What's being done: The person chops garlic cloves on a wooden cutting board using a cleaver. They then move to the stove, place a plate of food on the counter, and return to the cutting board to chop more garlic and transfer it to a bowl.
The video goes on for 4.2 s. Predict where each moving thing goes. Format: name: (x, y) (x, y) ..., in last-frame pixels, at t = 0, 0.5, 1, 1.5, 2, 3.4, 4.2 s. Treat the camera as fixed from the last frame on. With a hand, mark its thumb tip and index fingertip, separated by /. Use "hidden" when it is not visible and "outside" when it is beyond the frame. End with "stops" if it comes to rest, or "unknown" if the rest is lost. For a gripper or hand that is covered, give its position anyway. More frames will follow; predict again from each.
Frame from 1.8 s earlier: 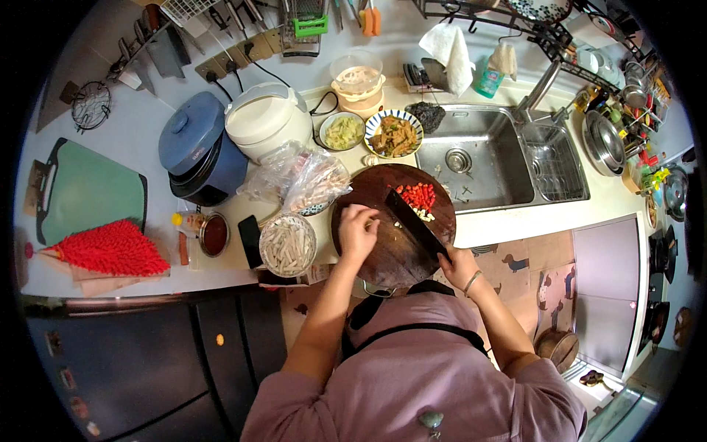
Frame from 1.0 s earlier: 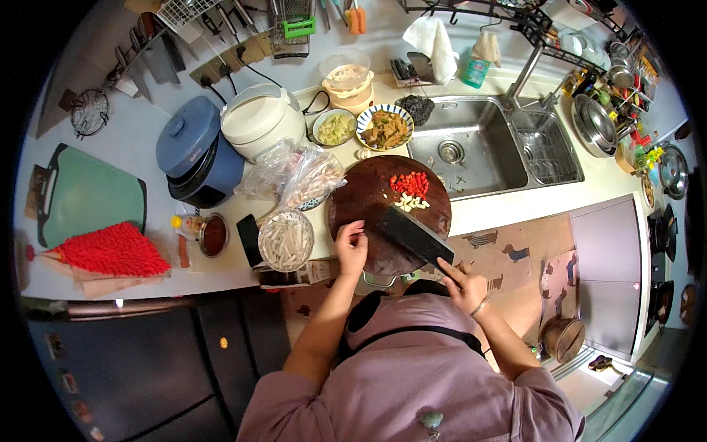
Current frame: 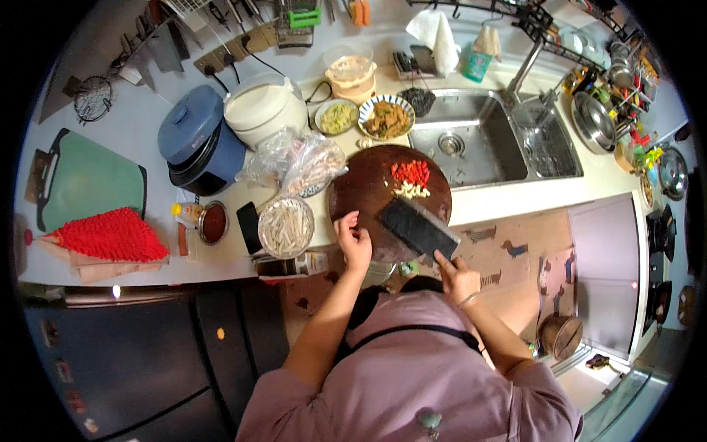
cleaver: (420, 230) (423, 232) (455, 207) (442, 207) (428, 215) (450, 209) (428, 222)
left hand: (360, 229)/(358, 214) (358, 226)/(349, 211) (401, 219)/(397, 209) (383, 219)/(383, 216) (385, 226)/(384, 224) (406, 192)/(397, 182) (390, 220)/(383, 211)
right hand: (444, 269)/(436, 252) (446, 277)/(438, 259) (465, 256)/(469, 239) (457, 257)/(459, 240) (447, 262)/(448, 244) (466, 247)/(465, 252) (452, 252)/(456, 254)

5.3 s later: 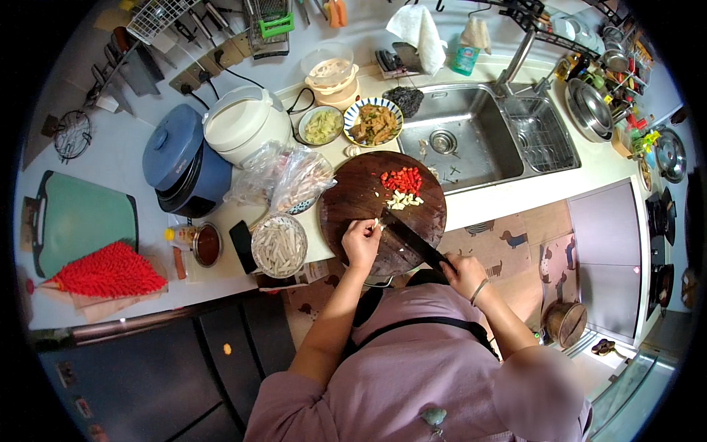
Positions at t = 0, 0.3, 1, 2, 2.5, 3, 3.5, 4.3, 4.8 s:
cleaver: (413, 240) (411, 239) (414, 244) (408, 221) (404, 217) (401, 223) (400, 219) (409, 218) (410, 217)
left hand: (378, 225)/(372, 222) (376, 227)/(372, 223) (397, 213)/(395, 207) (385, 220)/(383, 216) (383, 221)/(384, 218) (381, 221)/(383, 220) (383, 221)/(384, 220) (330, 178)/(332, 166) (252, 208)/(248, 204)
right hand: (443, 263)/(449, 264) (440, 263)/(445, 264) (465, 276)/(467, 265) (443, 252)/(439, 237) (439, 252)/(434, 232) (437, 253)/(432, 238) (431, 248)/(429, 235) (441, 238)/(440, 228) (444, 238)/(441, 226)

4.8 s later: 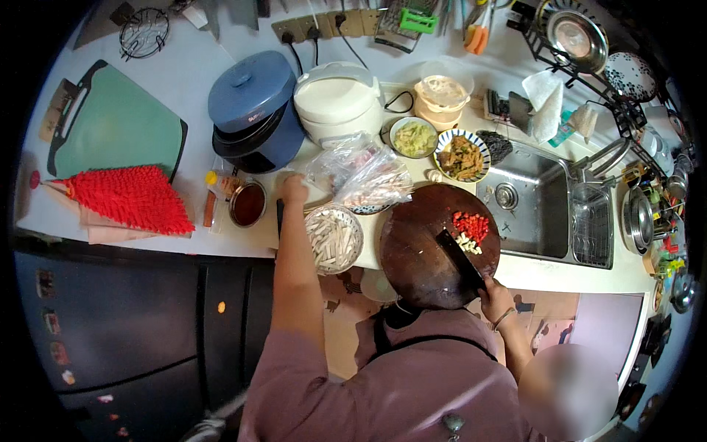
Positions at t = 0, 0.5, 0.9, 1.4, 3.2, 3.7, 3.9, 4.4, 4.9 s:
cleaver: (460, 260) (458, 258) (456, 250) (462, 264) (459, 266) (456, 274) (456, 276) (445, 270) (468, 273)
knob of ginger: hidden (294, 189) (372, 217) (430, 252) (423, 256) (424, 258) (425, 258) (425, 259) (299, 196)
left hand: (303, 186)/(300, 180) (298, 192)/(290, 190) (365, 230)/(368, 222) (418, 250)/(413, 244) (418, 253)/(416, 254) (419, 251)/(413, 252) (421, 250)/(414, 253) (417, 252)/(414, 253) (297, 190)/(295, 194)
right hand: (482, 291)/(483, 279) (476, 290)/(480, 274) (473, 285)/(476, 269) (473, 293)/(478, 287) (480, 298)/(484, 291) (478, 303)/(482, 294) (479, 307)/(481, 295) (467, 302)/(468, 286) (485, 304)/(488, 298)

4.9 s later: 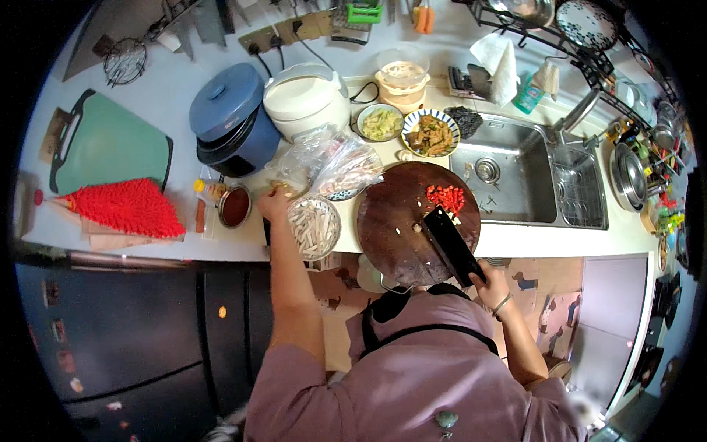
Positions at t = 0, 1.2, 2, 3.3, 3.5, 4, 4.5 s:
cleaver: (451, 244) (443, 246) (432, 242) (427, 233) (432, 238) (441, 224) (438, 249)
small cut piece of ginger: (418, 228) (421, 231) (420, 234) (421, 231) (421, 232) (424, 231) (434, 232)
left hand: (282, 186)/(281, 191) (419, 239)/(421, 235) (416, 239)/(418, 237) (417, 238)/(417, 235) (417, 238)/(417, 236) (419, 238)/(420, 234) (415, 228)/(413, 219)
right hand: (473, 275)/(475, 268) (472, 280)/(470, 266) (460, 276)/(457, 260) (451, 263)/(453, 253) (458, 268)/(458, 257) (457, 253)/(460, 244) (468, 271)/(463, 259)

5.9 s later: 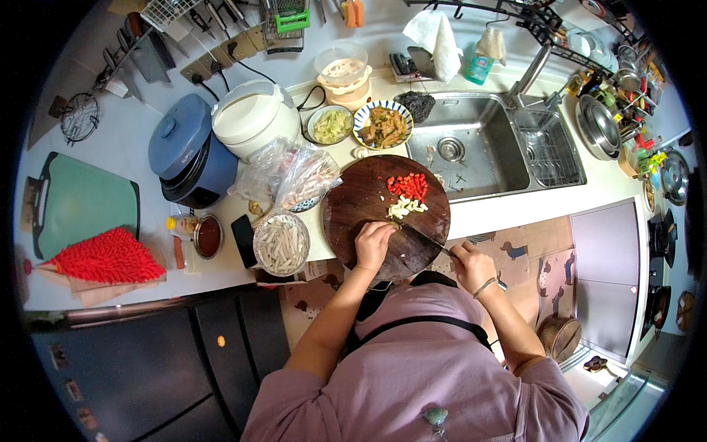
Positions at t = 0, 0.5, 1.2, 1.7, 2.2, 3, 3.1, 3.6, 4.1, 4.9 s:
cleaver: (421, 233) (418, 232) (404, 224) (402, 226) (405, 226) (398, 214) (404, 213) (417, 233) (409, 257) (398, 205)
small cut piece of ginger: (394, 224) (395, 224) (394, 225) (393, 224) (392, 225) (395, 225) (394, 225) (399, 215) (391, 210) (391, 210)
left hand: (392, 230)/(391, 227) (393, 230)/(393, 228) (392, 230)/(393, 227) (392, 230)/(393, 228) (388, 230)/(389, 228) (395, 231)/(394, 228) (391, 230)/(391, 230) (413, 216)/(387, 200) (367, 179)/(369, 170) (325, 205)/(312, 192)
right hand: (456, 259)/(456, 255) (456, 256)/(452, 249) (440, 250)/(436, 238) (436, 250)/(435, 239) (436, 250)/(436, 240) (424, 239)/(425, 231) (429, 238)/(428, 228) (444, 253)/(437, 239) (441, 267)/(440, 258) (424, 226)/(423, 216)

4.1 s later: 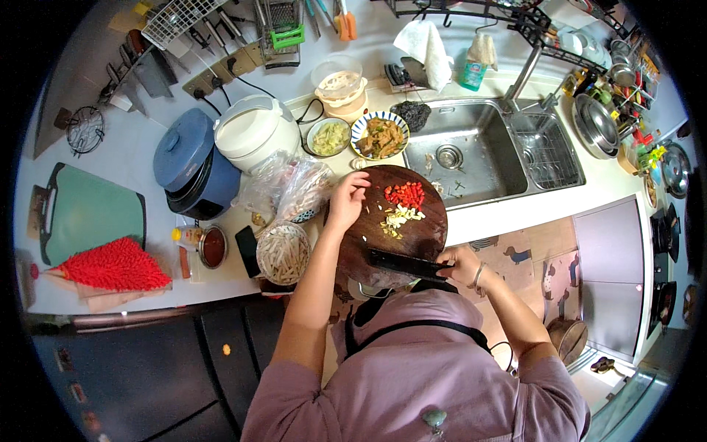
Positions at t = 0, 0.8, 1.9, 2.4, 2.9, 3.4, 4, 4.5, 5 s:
cleaver: (407, 264) (394, 214) (372, 237) (372, 237) (372, 237) (372, 237) (372, 237) (372, 237) hidden
blue-striped bowl of cooked food: (380, 136) (380, 136) (380, 136) (380, 136) (380, 136) (380, 136) (380, 136) (396, 139) (523, 183)
small bowl of pale green vegetables: (329, 137) (329, 137) (329, 137) (329, 137) (329, 137) (329, 137) (329, 137) (324, 148) (382, 141)
left hand: (364, 189)/(366, 181) (323, 216)/(311, 203) (418, 234)/(421, 223) (494, 123)/(495, 124) (488, 127)/(487, 120) (481, 183)/(483, 159) (401, 180)/(395, 173) (332, 161)/(322, 164) (376, 166)/(365, 160)
right hand: (439, 273)/(438, 264) (421, 234)/(420, 224) (460, 218)/(460, 207) (521, 120)/(519, 108) (496, 119)/(496, 114) (515, 101)/(512, 105) (419, 157)/(415, 163) (422, 158)/(417, 156) (531, 217)/(524, 211)

